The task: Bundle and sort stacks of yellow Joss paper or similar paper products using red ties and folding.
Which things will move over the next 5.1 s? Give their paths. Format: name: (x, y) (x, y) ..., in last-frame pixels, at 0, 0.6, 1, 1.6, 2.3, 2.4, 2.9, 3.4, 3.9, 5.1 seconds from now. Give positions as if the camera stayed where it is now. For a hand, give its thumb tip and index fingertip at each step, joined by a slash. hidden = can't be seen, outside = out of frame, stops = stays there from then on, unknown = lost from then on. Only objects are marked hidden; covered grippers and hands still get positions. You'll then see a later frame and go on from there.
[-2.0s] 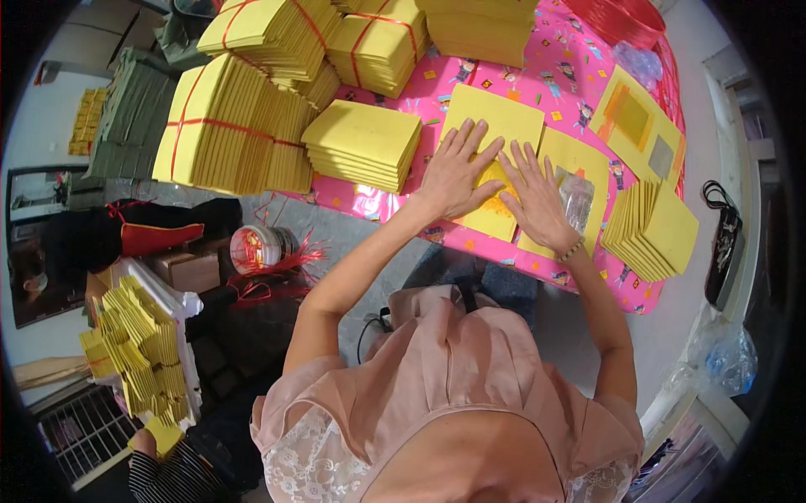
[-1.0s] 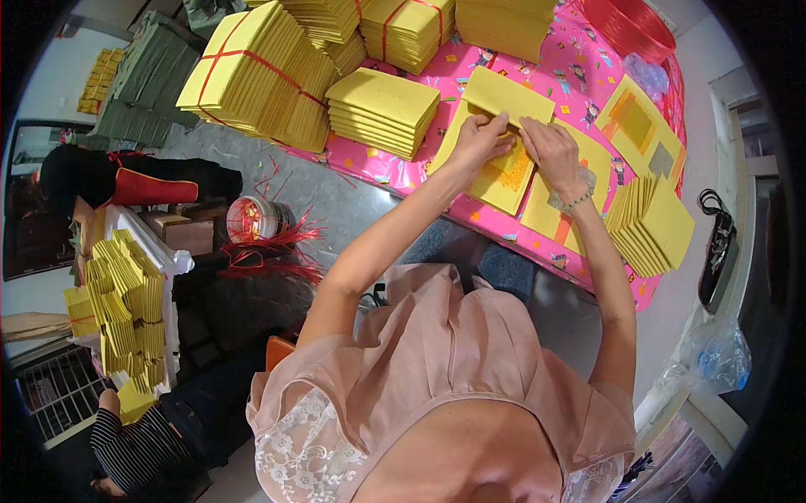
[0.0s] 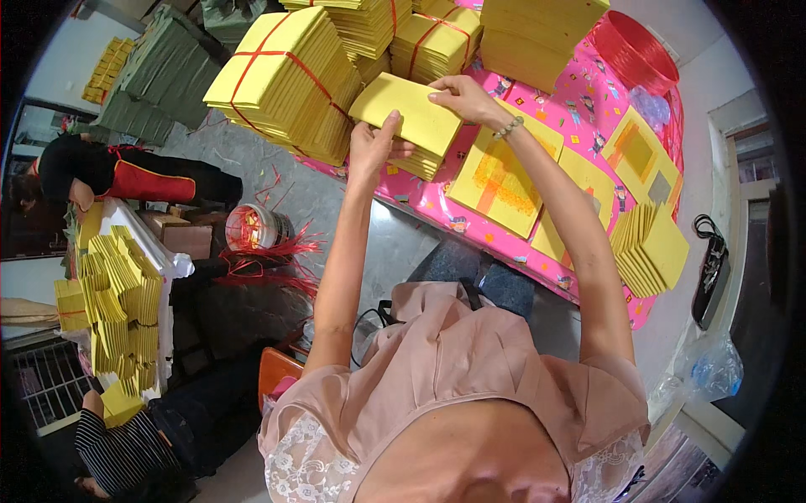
stack of folded yellow joss paper: (411, 153) (404, 140) (404, 135) (423, 120) (530, 151) (541, 153) (558, 154) (686, 190) (688, 248) (674, 255)
left hand: (399, 112)/(402, 121) (392, 132)/(360, 137) (392, 131)/(391, 139) (411, 126)/(396, 116) (518, 192)/(497, 138) (519, 191)/(492, 135) (517, 180)/(488, 121) (652, 129)/(631, 108) (681, 210)/(668, 210) (670, 233)/(656, 225)
right hand: (428, 97)/(429, 94) (425, 108)/(427, 97) (426, 112)/(434, 101) (450, 109)/(451, 97) (558, 168)/(561, 116) (529, 182)/(529, 129) (533, 180)/(540, 130) (649, 258)/(664, 245) (618, 270)/(637, 263) (664, 290)/(657, 278)

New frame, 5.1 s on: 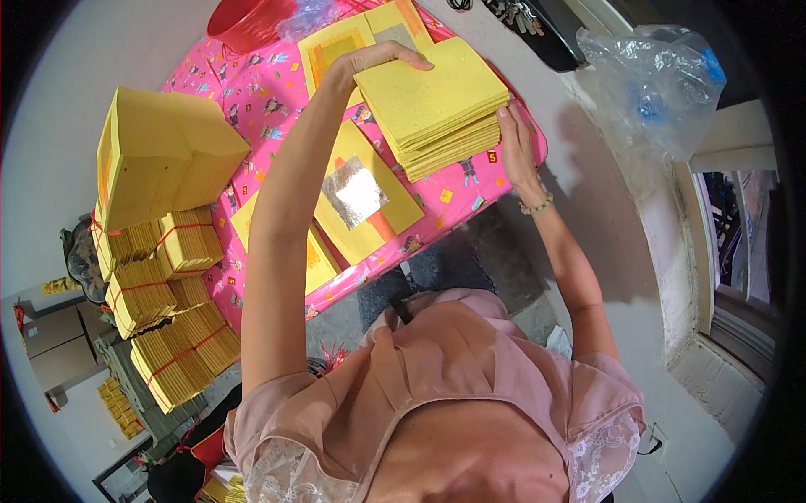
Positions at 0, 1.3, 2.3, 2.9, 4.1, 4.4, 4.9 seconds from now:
stack of folded yellow joss paper: (432, 96) (448, 91) (415, 120) (415, 120) (415, 120) (428, 94) (432, 94)
red plastic tie strip: hidden (499, 76) (406, 58) (435, 86) (450, 103) (450, 101) (451, 108)
left hand: (431, 65)/(429, 70) (430, 82)/(421, 55) (428, 80)/(425, 53) (428, 49)/(421, 53) (423, 45)/(412, 53) (426, 54)/(417, 63) (425, 86)/(430, 86)
right hand: (502, 107)/(492, 100) (512, 92)/(512, 86) (432, 81)/(440, 77) (446, 115)/(453, 109) (465, 162)/(460, 162) (467, 168)/(461, 167) (468, 167)/(460, 166)

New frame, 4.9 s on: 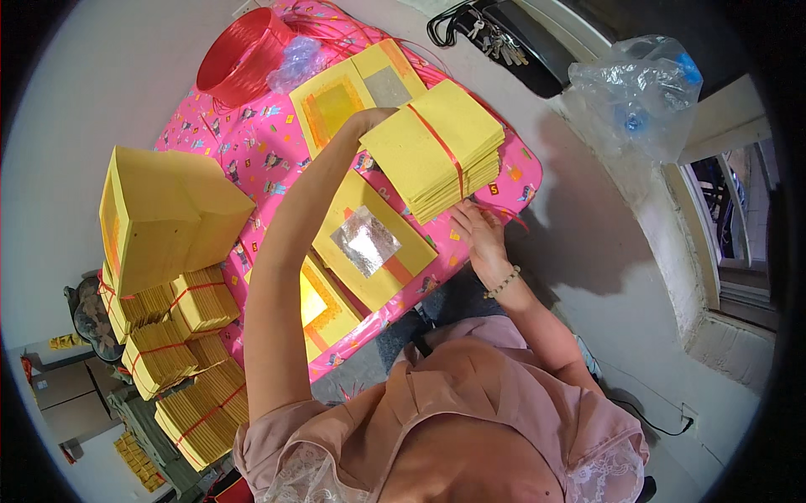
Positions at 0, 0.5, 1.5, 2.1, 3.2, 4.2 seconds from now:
stack of folded yellow joss paper: (432, 141) (425, 157) (412, 173) (427, 209) (440, 200) (440, 200)
stack of folded yellow joss paper: (446, 182) (448, 185) (416, 170) (427, 197) (440, 200) (440, 200)
red plastic tie strip: (445, 147) (430, 154) (496, 133) (491, 151) (444, 133) (437, 133)
left hand: (417, 128)/(420, 127) (407, 127)/(419, 127) (334, 107)/(348, 107) (385, 128)/(395, 127) (436, 136)/(434, 132) (417, 133)/(414, 140)
right hand: (469, 203)/(461, 202) (472, 185)/(467, 187) (465, 112)/(460, 109) (460, 143)/(460, 137) (453, 117)/(454, 130) (476, 101)/(482, 113)

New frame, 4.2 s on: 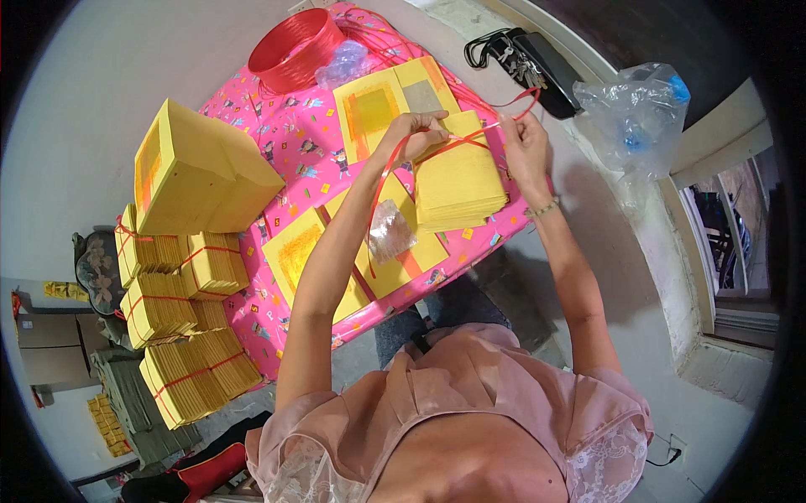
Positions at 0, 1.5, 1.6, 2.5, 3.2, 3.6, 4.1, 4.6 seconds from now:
stack of folded yellow joss paper: (458, 184) (458, 184) (458, 184) (461, 161) (467, 164) (462, 157) (454, 165) (449, 179)
stack of folded yellow joss paper: (458, 184) (458, 184) (458, 184) (461, 166) (467, 169) (462, 167) (454, 191) (449, 208)
red plastic tie strip: (463, 140) (472, 149) (473, 147) (459, 154) (466, 163) (460, 156) (458, 165) (455, 169)
left hand: (446, 137)/(442, 143) (441, 110)/(429, 114) (438, 109)/(426, 114) (397, 137)/(399, 146) (408, 139)/(413, 146) (399, 117)/(405, 122) (380, 144)/(386, 149) (386, 143)/(394, 141)
right hand: (500, 116)/(505, 128) (484, 220)/(482, 216) (485, 218)/(483, 215) (516, 177)/(514, 167) (525, 155)/(519, 155) (526, 133)/(522, 133) (509, 140)/(505, 138) (431, 149)/(437, 143)

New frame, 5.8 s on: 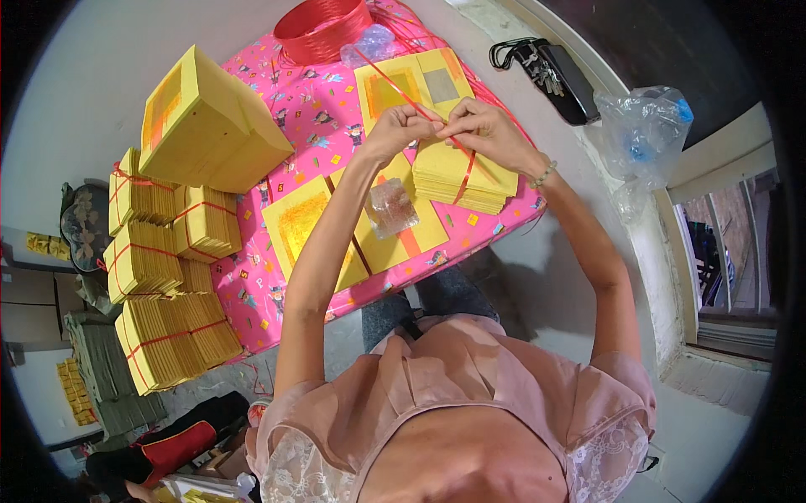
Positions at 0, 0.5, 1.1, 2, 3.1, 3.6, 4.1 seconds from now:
left hand: (436, 126)/(438, 123) (441, 130)/(440, 120) (423, 138)/(425, 137) (444, 119)/(446, 122) (463, 133)/(460, 136) (452, 147)/(454, 139) (456, 135)/(455, 128)
right hand: (455, 135)/(445, 133) (450, 127)/(446, 130) (496, 148)/(503, 149) (500, 157)/(508, 158) (468, 143)/(477, 141) (465, 145)/(468, 138) (469, 131)/(469, 132)

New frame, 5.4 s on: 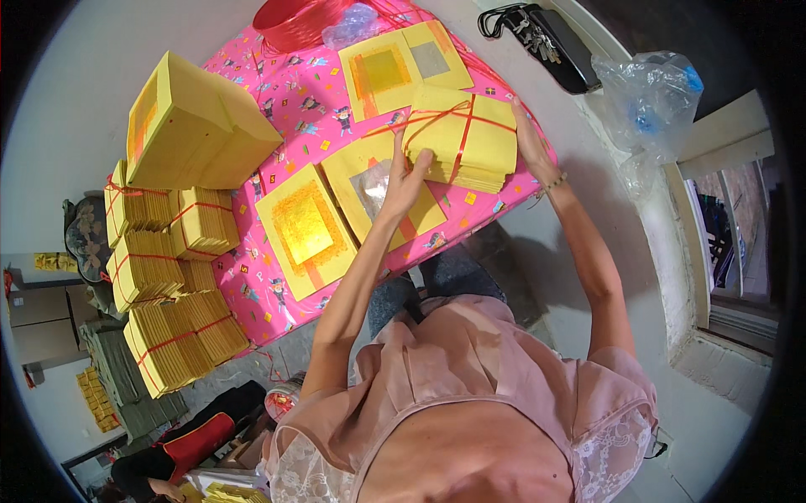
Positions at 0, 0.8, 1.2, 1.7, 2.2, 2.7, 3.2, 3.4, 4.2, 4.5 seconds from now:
stack of folded yellow joss paper: (461, 136) (469, 134) (469, 132) (468, 131) (469, 136) (466, 136) (480, 140) (488, 139) (483, 140) (481, 140)
stack of folded yellow joss paper: (461, 166) (469, 143) (469, 142) (468, 142) (469, 145) (465, 144) (480, 145) (487, 144) (483, 145) (481, 144)
red plastic tie strip: (469, 117) (467, 133) (470, 136) (469, 137) (472, 139) (459, 134) (479, 138) stops
left hand: (432, 150)/(406, 125) (438, 97)/(428, 104) (446, 94)/(438, 108) (445, 87)/(419, 99) (432, 87)/(424, 102) (430, 116)/(426, 118) (410, 115)/(415, 113) (447, 113)/(432, 101) (468, 120)/(452, 101) (449, 90)/(442, 84)
right hand: (516, 98)/(489, 107) (522, 103)/(506, 101) (512, 109)/(503, 106) (496, 102)/(488, 101) (508, 102)/(497, 99) (522, 126)/(511, 122) (511, 118)/(512, 96) (514, 113)/(516, 91) (506, 139)/(533, 115) (548, 128)/(540, 109)

